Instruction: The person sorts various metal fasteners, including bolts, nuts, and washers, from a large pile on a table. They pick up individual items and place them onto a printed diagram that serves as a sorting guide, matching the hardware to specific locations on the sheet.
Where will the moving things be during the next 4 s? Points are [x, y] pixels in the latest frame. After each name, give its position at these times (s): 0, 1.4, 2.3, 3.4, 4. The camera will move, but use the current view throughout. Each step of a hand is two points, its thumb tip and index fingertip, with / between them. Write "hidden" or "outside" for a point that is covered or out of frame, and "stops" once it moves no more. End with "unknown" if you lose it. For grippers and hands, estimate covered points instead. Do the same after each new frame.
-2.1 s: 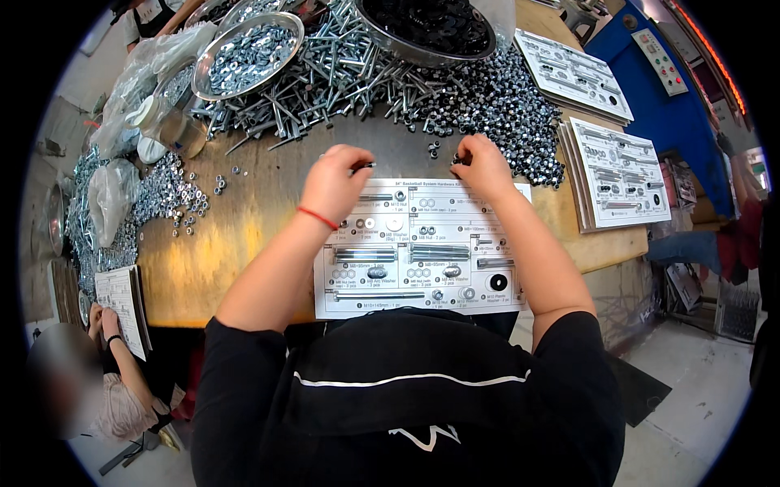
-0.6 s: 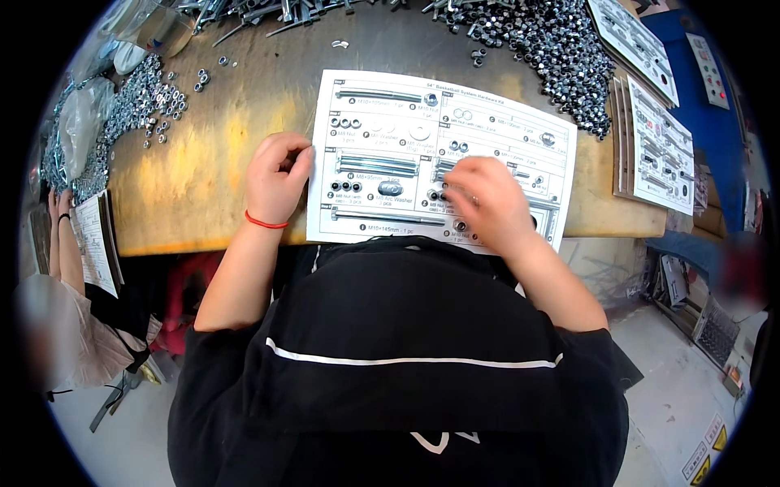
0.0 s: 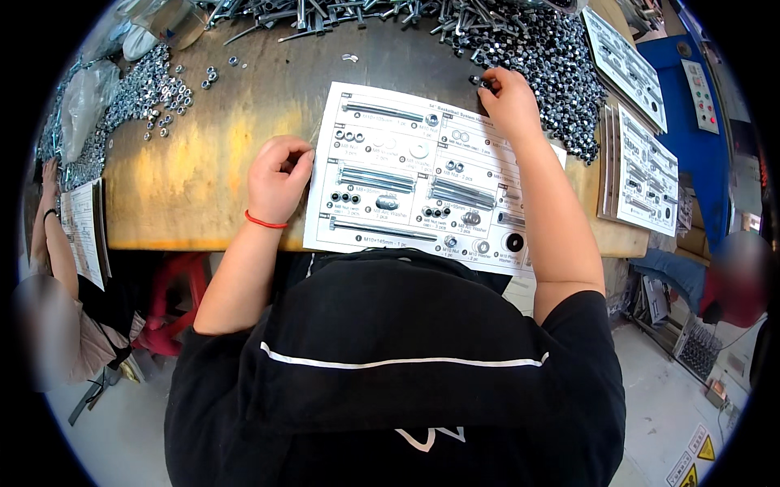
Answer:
pair of black-capped nuts: [480, 83] [425, 79] hidden hidden [462, 133]
long silver bolt: hidden hidden [462, 85] [476, 134] [469, 129]
long silver bolt: hidden hidden [532, 125] [530, 151] [533, 151]
left hand: [309, 156]/[307, 151] [311, 12]/[316, 9] [462, 90]/[469, 81] [478, 132]/[477, 131] [364, 14]/[350, 9]
right hand: [482, 89]/[486, 80] [423, 91]/[418, 69] [550, 132]/[545, 128] [544, 159]/[544, 155] [564, 155]/[559, 162]

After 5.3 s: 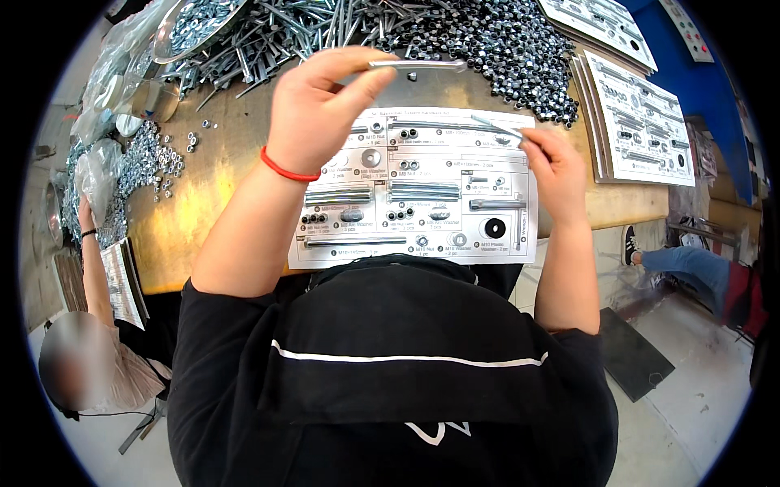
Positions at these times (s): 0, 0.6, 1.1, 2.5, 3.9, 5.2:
printed hardware diagram card: [412, 189] [412, 189] [412, 189] [409, 180] [417, 184] [417, 167]
long silver bolt: [417, 65] [446, 151] [453, 152] [413, 164] [413, 164] hidden
long silver bolt: [500, 127] [499, 157] [501, 156] [469, 184] [469, 184] hidden
left hand: [382, 75]/[390, 60] [439, 155]/[440, 152] [441, 155]/[444, 146] [293, 206]/[283, 179] [292, 161]/[310, 143] [331, 156]/[337, 154]
right hand: [524, 147]/[520, 135] [515, 163]/[515, 155] [511, 168]/[512, 160] [429, 223]/[419, 205] [572, 216]/[583, 207] [566, 211]/[585, 211]

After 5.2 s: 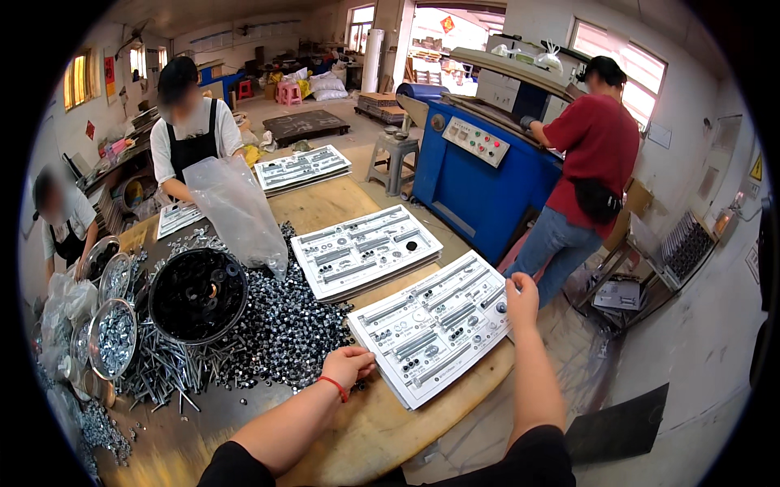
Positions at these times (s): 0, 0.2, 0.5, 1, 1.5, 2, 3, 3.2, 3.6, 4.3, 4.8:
printed hardware diagram card: hidden hidden hidden hidden hidden outside outside outside outside [251, 480] [251, 480]
left hand: [371, 355]/[372, 355] [346, 386]/[346, 392] outside outside unknown
right hand: [508, 284]/[514, 277] [472, 339]/[476, 330] [334, 468]/[323, 454] outside outside outside/[161, 485] [181, 468]/[176, 459] [207, 443]/[202, 434] [288, 404]/[281, 393] [346, 397]/[343, 387] [283, 434]/[278, 423]

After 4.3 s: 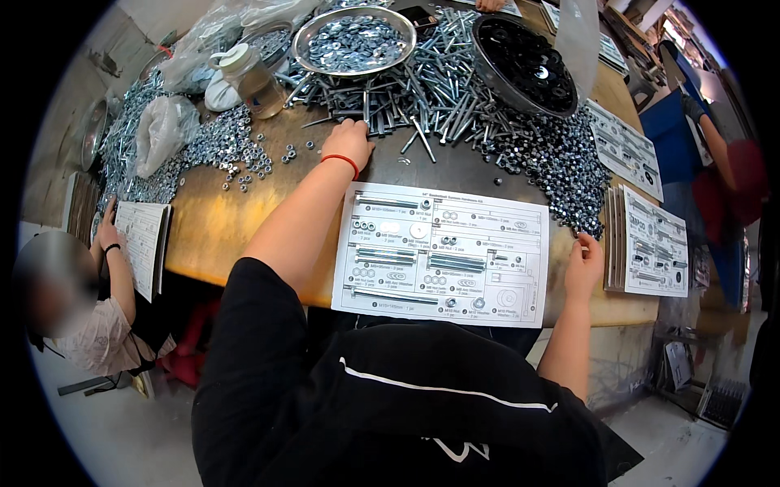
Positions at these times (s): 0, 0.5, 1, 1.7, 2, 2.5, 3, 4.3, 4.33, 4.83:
silver socket wrench: hidden [449, 172] [523, 279] [522, 261] stops
black plastic washer: hidden hidden hidden hidden hidden hidden [548, 86] [520, 285] [518, 287] [521, 304]
left hand: [369, 146]/[361, 137] [423, 186]/[438, 179] [429, 240]/[432, 221] [333, 230]/[332, 223] [333, 228]/[333, 222] [332, 229]/[332, 224] [330, 227]/[330, 222] [325, 228]/[325, 221] [325, 228]/[325, 220] [355, 240]/[342, 215]
right hand: [575, 244]/[578, 235] [537, 238]/[535, 225] [525, 287]/[523, 276] [558, 206]/[559, 195] [531, 86]/[533, 82] [535, 82]/[538, 82] [546, 87]/[549, 81] [520, 293]/[522, 286] [515, 299]/[518, 291] [546, 284]/[549, 276]

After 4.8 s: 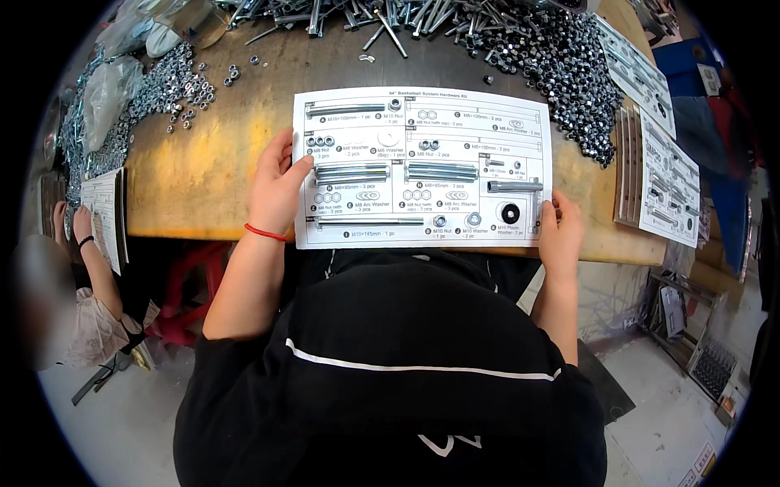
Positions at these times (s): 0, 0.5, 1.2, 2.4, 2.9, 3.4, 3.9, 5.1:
printed hardware diagram card: [422, 167] [440, 173] stops
bunch of black-capped nuts: hidden hidden [459, 72] [447, 68] [448, 65] [471, 72] [389, 87] [350, 190]
bunch of black-capped nuts: hidden hidden [490, 79] [480, 81] [478, 85] [492, 89] [422, 203] [432, 201]
left hand: [309, 157]/[295, 130] [331, 145]/[326, 114] [458, 84]/[454, 68] [450, 69]/[441, 66] [446, 72]/[443, 65] [469, 80]/[471, 73] [389, 98]/[394, 87] [307, 111]/[305, 108]
right hand: [548, 204]/[551, 194] [563, 225]/[568, 218] [484, 91]/[490, 76] [475, 89]/[477, 80] [476, 92]/[476, 82] [488, 98]/[487, 90] [431, 212]/[421, 199] [494, 73]/[501, 70]

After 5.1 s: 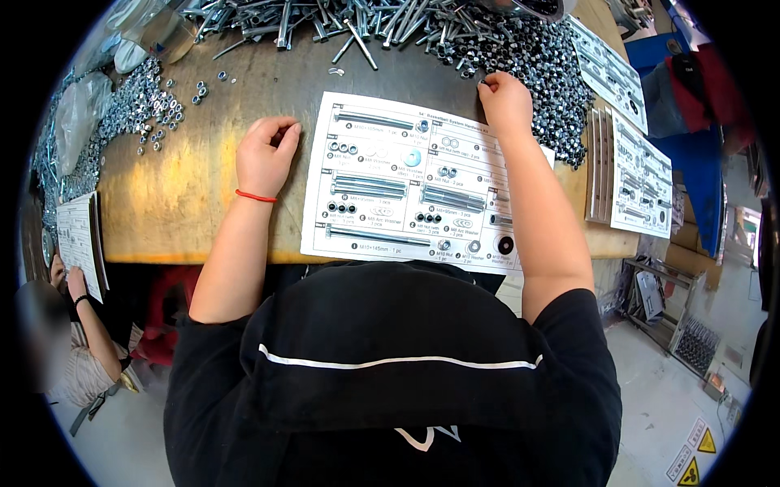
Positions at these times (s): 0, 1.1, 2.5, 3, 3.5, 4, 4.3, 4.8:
pair of black-capped nuts: [484, 83] [452, 139] hidden hidden hidden [447, 141] stops
long silver bolt: hidden hidden [482, 138] [476, 138] [483, 139] [458, 133] stops
left hand: [296, 128]/[293, 124] [299, 126]/[297, 120] [480, 143]/[476, 137] [471, 141]/[470, 138] [477, 138]/[474, 135] [354, 40]/[331, 38] [353, 28]/[336, 28] [353, 42]/[334, 44]
right hand: [479, 86]/[485, 83] [453, 149]/[452, 136] [501, 151]/[502, 146] [495, 148]/[494, 142] [498, 150]/[498, 144] [547, 129]/[548, 124] [558, 145]/[559, 141] [537, 139]/[537, 136]

